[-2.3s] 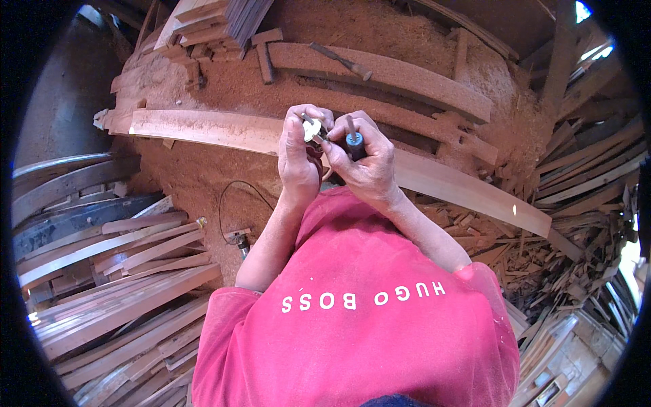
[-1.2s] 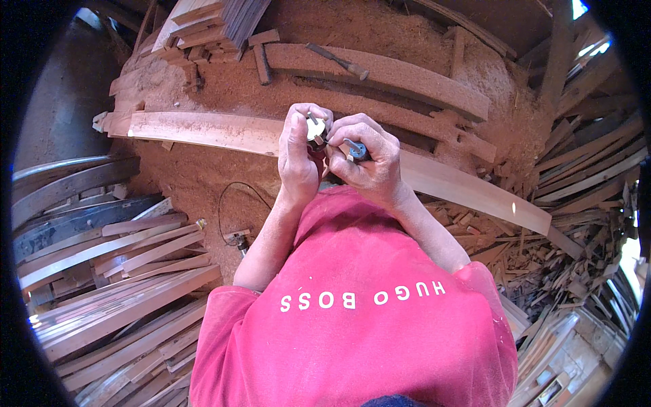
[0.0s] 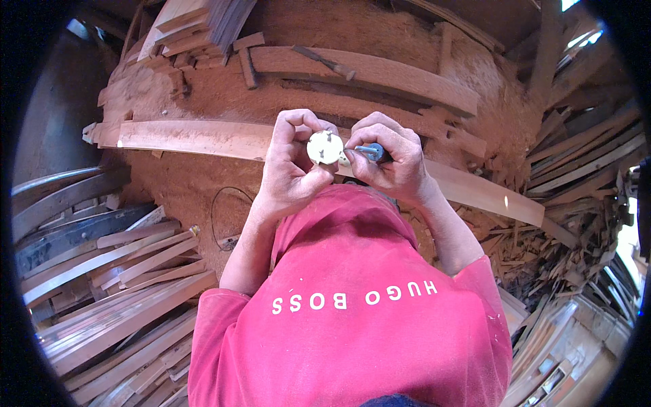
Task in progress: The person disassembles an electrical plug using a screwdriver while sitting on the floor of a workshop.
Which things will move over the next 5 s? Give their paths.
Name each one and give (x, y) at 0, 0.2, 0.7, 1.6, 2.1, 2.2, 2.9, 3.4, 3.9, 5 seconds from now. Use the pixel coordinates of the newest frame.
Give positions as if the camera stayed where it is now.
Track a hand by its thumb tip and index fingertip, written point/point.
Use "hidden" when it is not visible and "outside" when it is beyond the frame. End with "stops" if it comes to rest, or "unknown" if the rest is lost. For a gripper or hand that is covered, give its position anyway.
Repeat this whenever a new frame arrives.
white two-pin electrical plug with cord: (324, 148) (312, 142) (326, 146) (267, 124) (267, 124) (268, 124) (271, 128) (272, 128) (276, 128) (281, 137)
screwdriver with black and blue handle: (373, 152) (388, 135) (367, 129) (332, 150) (324, 153) (322, 151) (317, 148) (317, 149) (317, 149) (321, 158)
left hand: (334, 160)/(315, 123) (331, 145)/(305, 119) (332, 156)/(319, 124) (238, 109)/(263, 100) (247, 108)/(264, 101) (247, 109)/(265, 100) (249, 116)/(267, 107) (252, 117)/(268, 107) (265, 123)/(272, 109) (279, 137)/(280, 121)
right hand: (349, 155)/(355, 144) (354, 149)/(354, 139) (344, 147)/(348, 145) (337, 163)/(338, 140) (329, 168)/(331, 144) (328, 168)/(330, 144) (325, 160)/(325, 141) (324, 158)/(324, 144) (324, 152)/(320, 150) (329, 148)/(311, 164)

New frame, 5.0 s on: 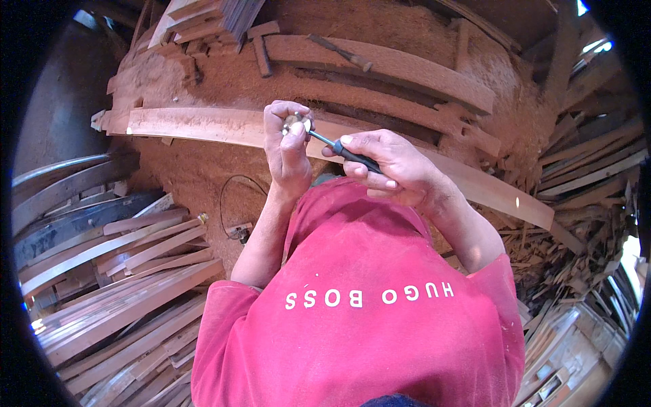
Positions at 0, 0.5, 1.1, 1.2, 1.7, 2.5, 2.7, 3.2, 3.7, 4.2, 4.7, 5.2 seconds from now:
white two-pin electrical plug with cord: (299, 125) (306, 124) (287, 116) (286, 115) (284, 112) (285, 109) (288, 108) (292, 109) (286, 110) (284, 111) (286, 110) (293, 112)
screwdriver with black and blue handle: (340, 149) (333, 137) (331, 140) (322, 142) (320, 136) (316, 134) (326, 134) (318, 127) (341, 117) (332, 126) (331, 125) (336, 121)
left hand: (297, 125)/(298, 109) (300, 121)/(304, 108) (275, 106)/(280, 95) (273, 104)/(279, 95) (271, 102)/(275, 93) (280, 108)/(278, 92) (282, 106)/(282, 91) (281, 104)/(286, 92) (265, 100)/(275, 89) (265, 102)/(277, 91) (270, 102)/(279, 91) (283, 104)/(286, 91)
right hand: (349, 138)/(330, 155) (350, 157)/(338, 131) (336, 149)/(339, 136) (329, 150)/(333, 138) (324, 143)/(328, 132) (323, 152)/(321, 144) (331, 146)/(336, 126) (337, 141)/(336, 131) (333, 126)/(335, 111) (327, 133)/(334, 122) (332, 134)/(336, 121) (341, 139)/(338, 121)

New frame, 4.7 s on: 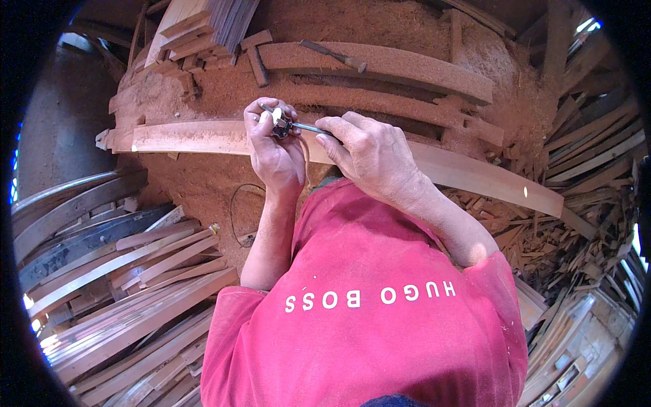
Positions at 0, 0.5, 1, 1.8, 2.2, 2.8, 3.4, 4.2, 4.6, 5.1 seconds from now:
white two-pin electrical plug with cord: (279, 121) (285, 122) (283, 122) (284, 126) (291, 124) (296, 124) (302, 123) (310, 110) (315, 123) (328, 125)
screwdriver with black and blue handle: (323, 131) (327, 128) (342, 141) (348, 164) (359, 149) (352, 158) (347, 165) (376, 158) (378, 166) (391, 152)
left hand: (262, 114)/(269, 103) (274, 115)/(277, 102) (257, 114)/(274, 102) (253, 118)/(274, 102) (258, 120)/(281, 101) (265, 119)/(285, 102) (274, 115)/(294, 100) (317, 126)/(300, 83) (330, 139)/(307, 94) (329, 159)/(309, 102)
right hand: (325, 141)/(328, 127) (334, 144)/(329, 127) (313, 141)/(321, 135) (316, 153)/(322, 149) (324, 138)/(320, 151) (317, 143)/(322, 144) (319, 148)/(328, 149) (336, 138)/(339, 132) (338, 146)/(345, 139) (348, 143)/(341, 142)

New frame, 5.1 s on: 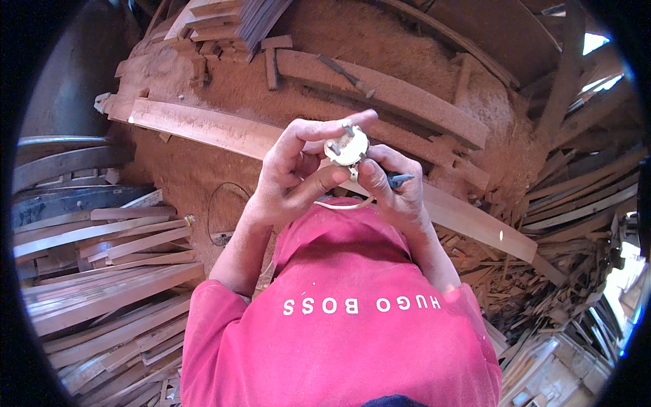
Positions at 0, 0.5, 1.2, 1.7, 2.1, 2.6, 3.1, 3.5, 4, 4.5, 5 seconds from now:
white two-pin electrical plug with cord: (347, 146) (354, 152) (346, 150) (339, 136) (317, 132) (319, 136) (323, 140) (327, 137) (321, 129) (320, 124) (318, 120)
screwdriver with black and blue handle: (395, 181) (401, 181) (398, 196) (394, 166) (386, 186) (379, 152) (370, 139) (377, 138) (375, 147) (375, 136) (370, 132)
left hand: (344, 177)/(339, 122) (359, 187)/(344, 137) (358, 185)/(336, 133) (346, 159)/(325, 106) (334, 157)/(314, 106) (338, 155)/(308, 111) (339, 163)/(317, 116) (341, 160)/(319, 112) (338, 150)/(311, 106) (335, 148)/(310, 103) (336, 145)/(312, 100)
right hand: (359, 166)/(351, 162) (369, 173)/(359, 171) (359, 171)/(366, 163) (354, 151)/(358, 156) (357, 163)/(360, 151) (341, 141)/(345, 130) (344, 136)/(349, 137) (352, 145)/(356, 143) (343, 143)/(349, 130) (353, 134)/(355, 120) (344, 127)/(350, 116)

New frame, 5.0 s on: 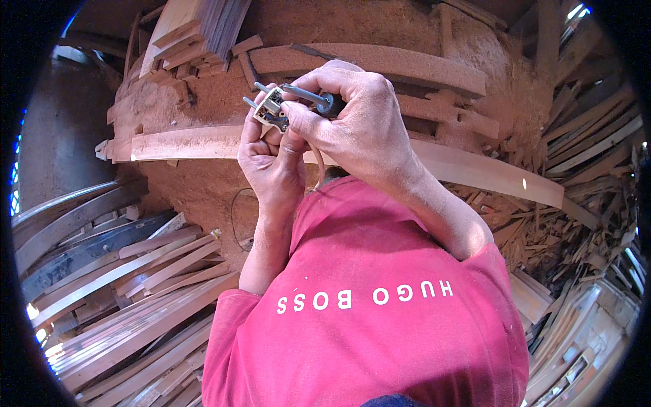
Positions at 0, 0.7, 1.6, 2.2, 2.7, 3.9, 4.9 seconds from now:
white two-pin electrical plug with cord: (272, 108) (255, 114) (262, 121) (280, 115) (282, 111) (275, 109) (286, 115)
screwdriver with black and blue handle: (324, 103) (311, 121) (305, 119) (320, 106) hidden (317, 94) (308, 94)
left hand: (296, 127)/(266, 90) (283, 124)/(239, 93) (289, 126)/(245, 102) (299, 128)/(260, 99) (303, 123)/(263, 93) (305, 122)/(264, 89) (314, 132)/(271, 97)
right hand: (295, 106)/(300, 93) (329, 139)/(328, 118) (319, 137)/(321, 120) (328, 129)/(324, 100) (334, 125)/(325, 106) (300, 105)/(305, 86) (311, 114)/(316, 96)

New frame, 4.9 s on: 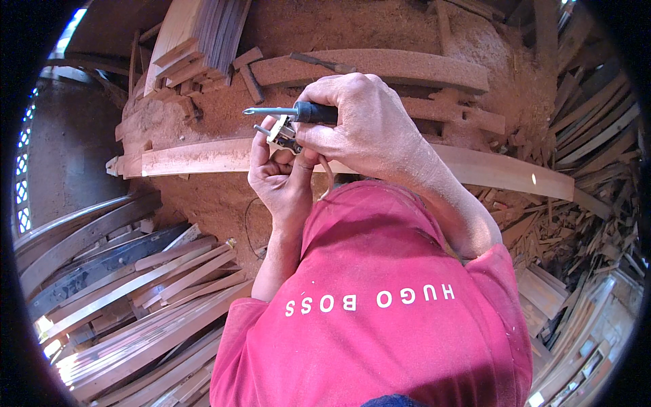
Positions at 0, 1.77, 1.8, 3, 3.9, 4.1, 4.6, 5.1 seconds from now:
white two-pin electrical plug with cord: (284, 133) (304, 135) (304, 135) (310, 133) (293, 130) (292, 130) (296, 130) (303, 129)
screwdriver with black and blue handle: (302, 112) (334, 106) (334, 105) (338, 103) (325, 115) (322, 115) (323, 116) (329, 116)
left hand: (312, 148)/(269, 115) (320, 153)/(298, 106) (319, 152)/(296, 105) (324, 151)/(302, 110) (308, 146)/(286, 110) (307, 146)/(284, 110) (310, 146)/(285, 110) (317, 144)/(290, 106)
right hand: (307, 132)/(311, 113) (317, 137)/(311, 117) (317, 136)/(311, 116) (323, 127)/(321, 121) (368, 136)/(345, 112) (365, 138)/(341, 113) (357, 145)/(341, 119) (367, 137)/(372, 119)

